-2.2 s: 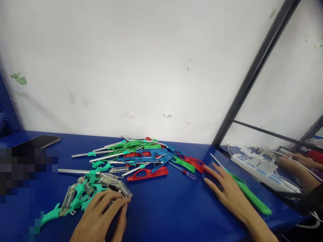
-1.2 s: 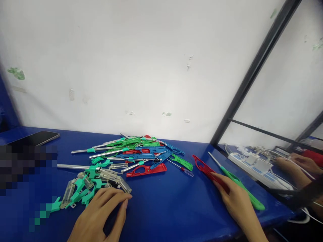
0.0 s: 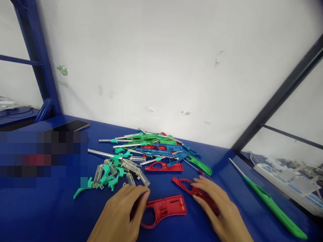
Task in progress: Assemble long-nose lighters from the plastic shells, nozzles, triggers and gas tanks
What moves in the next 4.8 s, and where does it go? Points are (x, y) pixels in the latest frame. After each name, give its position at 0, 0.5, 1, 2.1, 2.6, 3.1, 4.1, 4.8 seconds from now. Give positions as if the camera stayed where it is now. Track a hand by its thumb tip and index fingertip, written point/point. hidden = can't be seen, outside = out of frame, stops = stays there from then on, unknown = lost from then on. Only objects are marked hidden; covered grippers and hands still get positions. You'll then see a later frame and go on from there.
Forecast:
red plastic lighter shell half: (163, 209) (164, 206) (167, 208) (169, 203) (168, 206) (165, 205) stops
metal nozzle with teal collar and white wires: (158, 159) (158, 159) (158, 159) (158, 159) (152, 150) (170, 151) (137, 168) (133, 190)
left hand: (143, 193)/(150, 192) (132, 182)/(140, 177) (139, 189)/(146, 187) (142, 193)/(151, 198) (140, 198)/(150, 205) (141, 193)/(151, 180) (104, 174)/(103, 193) unknown
right hand: (197, 197)/(193, 185) (197, 198)/(192, 191) (198, 199)/(193, 184) (169, 159)/(169, 154) (176, 142)/(179, 149) (207, 143)/(207, 147) (179, 166)/(184, 170) unknown

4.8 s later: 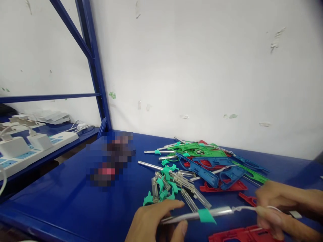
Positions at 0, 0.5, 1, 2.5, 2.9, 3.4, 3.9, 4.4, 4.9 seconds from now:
red plastic lighter shell half: (241, 235) (241, 235) outside outside outside outside outside outside outside
metal nozzle with teal collar and white wires: (215, 218) (211, 232) (207, 239) (200, 236) (201, 228) (204, 228) (203, 238) stops

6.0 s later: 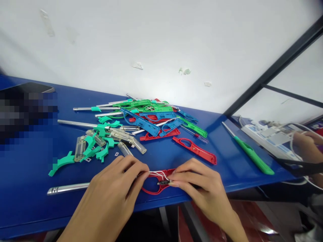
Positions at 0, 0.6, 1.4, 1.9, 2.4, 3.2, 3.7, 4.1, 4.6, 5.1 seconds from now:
left hand: (142, 169)/(149, 176) (145, 171)/(150, 176) (146, 171)/(148, 180) (147, 171)/(152, 172) (144, 172)/(152, 176) (140, 171)/(149, 177) (143, 172)/(151, 175) (142, 172)/(150, 179) (140, 173)/(151, 170) (141, 176)/(150, 171)
right hand: (171, 180)/(167, 181) (178, 178)/(170, 179) (174, 179)/(170, 182) (172, 183)/(167, 183) (173, 183)/(167, 181) (172, 183)/(167, 182) (175, 182)/(165, 179) (176, 182)/(165, 178) (174, 181)/(164, 180) (172, 185)/(171, 189)

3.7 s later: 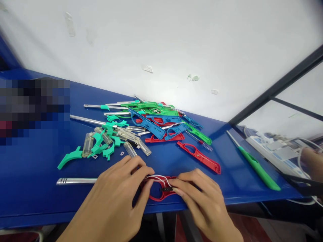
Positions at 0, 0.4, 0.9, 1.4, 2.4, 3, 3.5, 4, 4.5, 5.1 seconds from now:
left hand: (148, 173)/(155, 177) (147, 173)/(154, 182) (145, 175)/(156, 173) (146, 177)/(154, 173) (145, 176)/(155, 184) (144, 175)/(154, 184) (146, 174)/(156, 182) (146, 175)/(158, 184) (146, 174)/(157, 184) (106, 154)/(110, 151)
right hand: (179, 187)/(169, 183) (180, 188)/(169, 182) (178, 186)/(168, 184) (176, 190)/(175, 194) (172, 194)/(162, 180) (172, 194)/(160, 180) (176, 190)/(162, 175) (174, 184)/(168, 165) (169, 189)/(166, 178) (170, 193)/(161, 186)

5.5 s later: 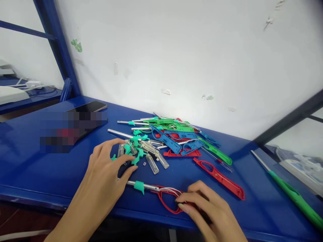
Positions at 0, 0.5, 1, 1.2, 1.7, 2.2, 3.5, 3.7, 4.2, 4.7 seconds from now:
red plastic lighter shell half: (177, 200) (178, 200) (179, 201) (179, 204) (178, 205) (179, 206) (180, 207) stops
metal nozzle with teal collar and white wires: (139, 186) (139, 186) (143, 183) (143, 187) (141, 190) (140, 193) (142, 188) stops
teal plastic trigger: (115, 159) (116, 159) (174, 177) (173, 178) (171, 183) (170, 184) (174, 194) (175, 193) (177, 196) (175, 199)
left hand: (132, 160)/(133, 160) (133, 159)/(135, 157) (159, 181)/(172, 178) (162, 181)/(173, 179) (161, 184)/(171, 183) (164, 184)/(170, 183) (176, 189)/(173, 196) (176, 187)/(171, 196) (177, 187)/(174, 194) (166, 187)/(176, 201)
right hand: (182, 202)/(176, 202) (184, 198)/(181, 203) (186, 199)/(183, 202) (186, 202)/(183, 203) (186, 200)/(182, 202) (186, 201)/(180, 204) (188, 206)/(178, 194) (188, 204)/(180, 194) (188, 204)/(181, 196) (189, 205)/(182, 201)

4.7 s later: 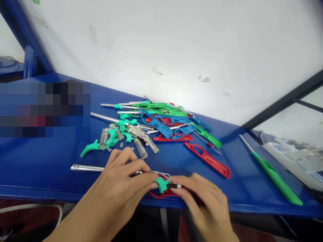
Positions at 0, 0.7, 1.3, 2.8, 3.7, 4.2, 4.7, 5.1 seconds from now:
metal nozzle with teal collar and white wires: (128, 173) (129, 171) (130, 171) (132, 167) (134, 166) stops
teal plastic trigger: (161, 184) (162, 185) (163, 185) (164, 182) (167, 181) (167, 181) (167, 181) (167, 184)
right hand: (177, 188)/(170, 184) (178, 190)/(170, 189) (178, 188)/(173, 188) (178, 185)/(173, 177) (178, 182)/(177, 177) (178, 183)/(177, 179) stops

